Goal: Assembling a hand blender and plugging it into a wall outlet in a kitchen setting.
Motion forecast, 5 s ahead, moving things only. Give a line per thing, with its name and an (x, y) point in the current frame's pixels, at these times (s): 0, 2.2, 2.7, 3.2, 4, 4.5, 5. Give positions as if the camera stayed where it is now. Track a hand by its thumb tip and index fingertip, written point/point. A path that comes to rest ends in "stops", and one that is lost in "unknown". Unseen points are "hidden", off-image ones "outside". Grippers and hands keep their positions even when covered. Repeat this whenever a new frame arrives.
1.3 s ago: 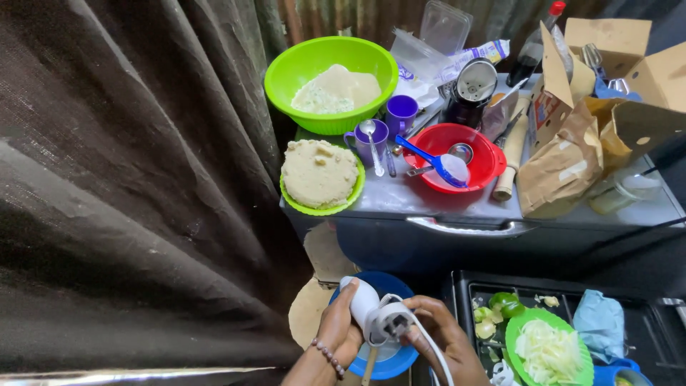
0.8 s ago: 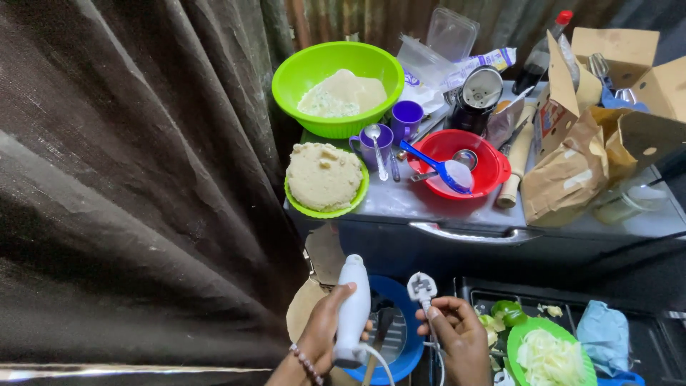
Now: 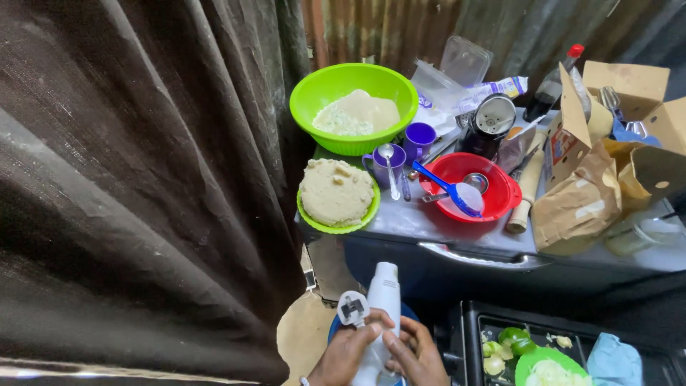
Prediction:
white hand blender motor body: (382, 320) (417, 220) (411, 209) (415, 202) stops
white three-pin plug with cord: (353, 309) hidden (255, 197) (270, 137) (272, 129) (248, 167) (260, 173)
dark brown curtain: (145, 195) (145, 195) (145, 195) (145, 195) (145, 195) outside (157, 24)
right hand: (390, 332)/(396, 320) (400, 227)/(423, 226) (413, 219)/(427, 221) (421, 252)/(428, 252) (275, 149)/(277, 147) (247, 175)/(254, 175) (257, 180)/(265, 178)

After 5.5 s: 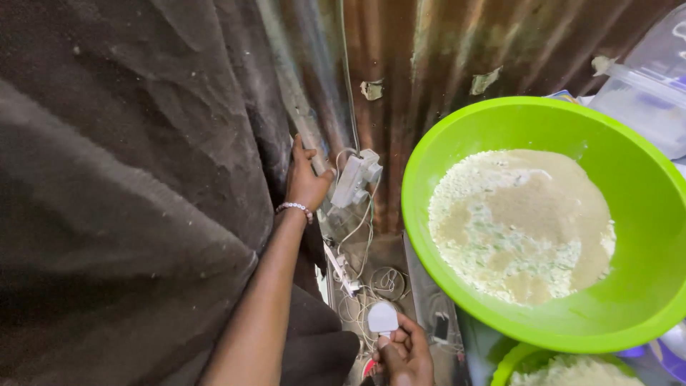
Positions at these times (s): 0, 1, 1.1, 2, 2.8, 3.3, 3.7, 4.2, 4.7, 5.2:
white three-pin plug with cord: (382, 317) (393, 215) (391, 213) (386, 209) (389, 230) (381, 258) (375, 280) (356, 303) (390, 291) (418, 286)
white power strip: (352, 180) (359, 182) (359, 182) (357, 186) (345, 178) (340, 185) (340, 187) (342, 188) (339, 188) (337, 191)
dark brown curtain: (134, 193) (188, 158) stops
left hand: (326, 170)/(297, 139) (364, 189)/(347, 167) (363, 189)/(345, 167) (362, 192)/(350, 172) (348, 191)/(337, 170) (345, 196)/(336, 177) (344, 193)/(333, 172) (345, 196)/(336, 175) stops
right hand: (382, 340)/(395, 316) (363, 219)/(381, 214) (359, 215)/(380, 211) (357, 220)/(370, 221) (382, 238)/(385, 246) (392, 265)/(392, 277) (371, 295)/(382, 293) (353, 316)/(366, 309) (386, 307)/(397, 302) (424, 302)/(427, 296)

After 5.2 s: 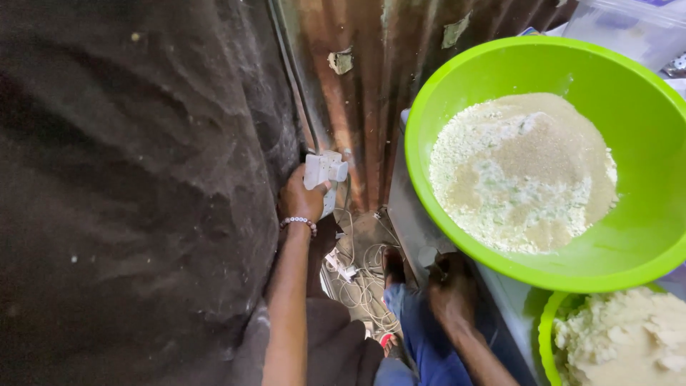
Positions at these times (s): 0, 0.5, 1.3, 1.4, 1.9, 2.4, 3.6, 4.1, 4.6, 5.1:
white three-pin plug with cord: (427, 257) (415, 246) (414, 244) (414, 244) (383, 236) (355, 220) (357, 213) (362, 211) hidden hidden
white power strip: (320, 180) (316, 189) (317, 185) (317, 184) (331, 186) (339, 182) (348, 183) (350, 183) (340, 177) (346, 183)
left hand: (329, 184)/(315, 168) (327, 185)/(305, 167) (329, 184)/(307, 165) (329, 184)/(308, 166) (340, 187)/(324, 169) (348, 182)/(338, 180) (353, 202)/(339, 194) (357, 198)/(338, 194) (350, 195)/(326, 183) (379, 234)/(361, 218)
right hand: (437, 272)/(438, 264) (422, 252)/(426, 249) (421, 252)/(423, 250) (420, 253)/(424, 251) (394, 246)/(397, 228) (365, 222)/(365, 209) (360, 217)/(359, 206) (361, 255)/(370, 244) unknown

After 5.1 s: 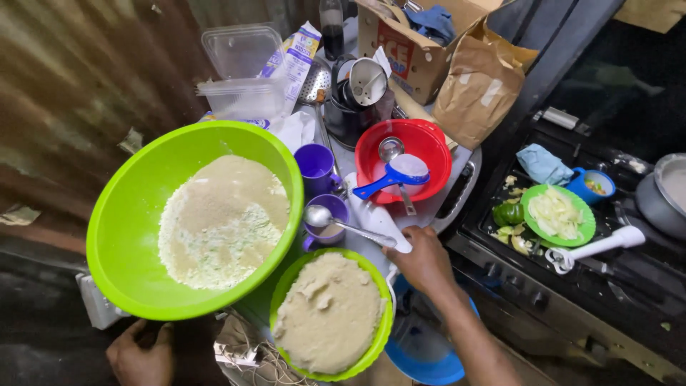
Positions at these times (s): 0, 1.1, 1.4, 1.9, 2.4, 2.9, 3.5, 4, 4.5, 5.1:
white hand blender motor body: (375, 219) (495, 287) (537, 293) (532, 294) (533, 275) (537, 259) (549, 261) (569, 257) (578, 286) (577, 296)
white blender shaft attachment: (596, 248) (596, 248) (596, 248) (596, 248) (596, 248) (596, 246) (622, 241) (645, 208) (625, 216) (647, 238)
left hand: (164, 324)/(139, 321) (496, 294)/(477, 293) (549, 300)/(530, 294) (545, 318)/(530, 282) (555, 291)/(536, 273) (554, 269)/(519, 254) (565, 270)/(520, 247) (578, 279)/(543, 245) (594, 297)/(568, 258) (595, 302)/(570, 271)
right hand: (386, 251)/(400, 239) (510, 326)/(514, 313) (524, 354)/(554, 339) (520, 346)/(510, 319) (530, 331)/(520, 307) (623, 235)/(611, 245) (641, 222)/(640, 234) (634, 223)/(606, 208) (613, 245)/(588, 234) (634, 266)/(634, 261)

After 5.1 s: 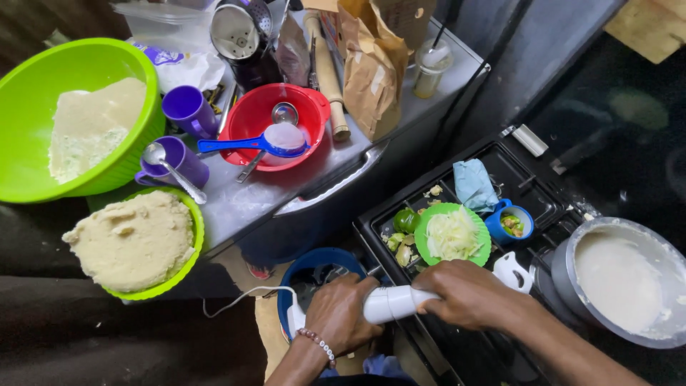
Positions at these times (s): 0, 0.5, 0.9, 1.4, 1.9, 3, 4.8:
white hand blender motor body: (341, 312) (356, 311) (352, 316) (360, 325) (355, 319) (342, 298) (263, 298)
white blender shaft attachment: (463, 288) (476, 292) (464, 290) (462, 289) (446, 277) (391, 215) (252, 212)
left hand: (375, 327)/(374, 291) (389, 331)/(388, 296) (382, 328)/(379, 297) (384, 334)/(380, 300) (385, 325)/(373, 291) (381, 281)/(374, 261) (274, 305)/(266, 290)
right hand: (422, 308)/(428, 304) (434, 315)/(436, 309) (421, 322)/(417, 309) (411, 311)/(397, 297) (400, 331)/(386, 302) (449, 274)/(457, 271) (229, 286)/(248, 270)

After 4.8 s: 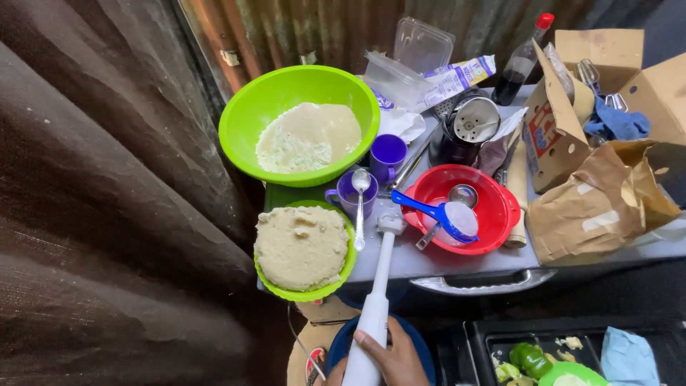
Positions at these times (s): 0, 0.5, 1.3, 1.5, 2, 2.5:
white hand blender motor body: (366, 354) (372, 303) (374, 271) (371, 268) (347, 259) (347, 259)
white blender shaft attachment: (384, 261) (396, 217) (392, 192) (390, 189) (380, 179) (380, 179)
left hand: (372, 366)/(368, 345) (378, 336)/(359, 304) (364, 308)/(363, 294) (357, 304)/(355, 298) (309, 301)/(314, 299) (328, 350)/(330, 331)
right hand: (357, 331)/(368, 320) (386, 280)/(393, 280) (438, 346)/(433, 354) (456, 363)/(449, 370) outside outside

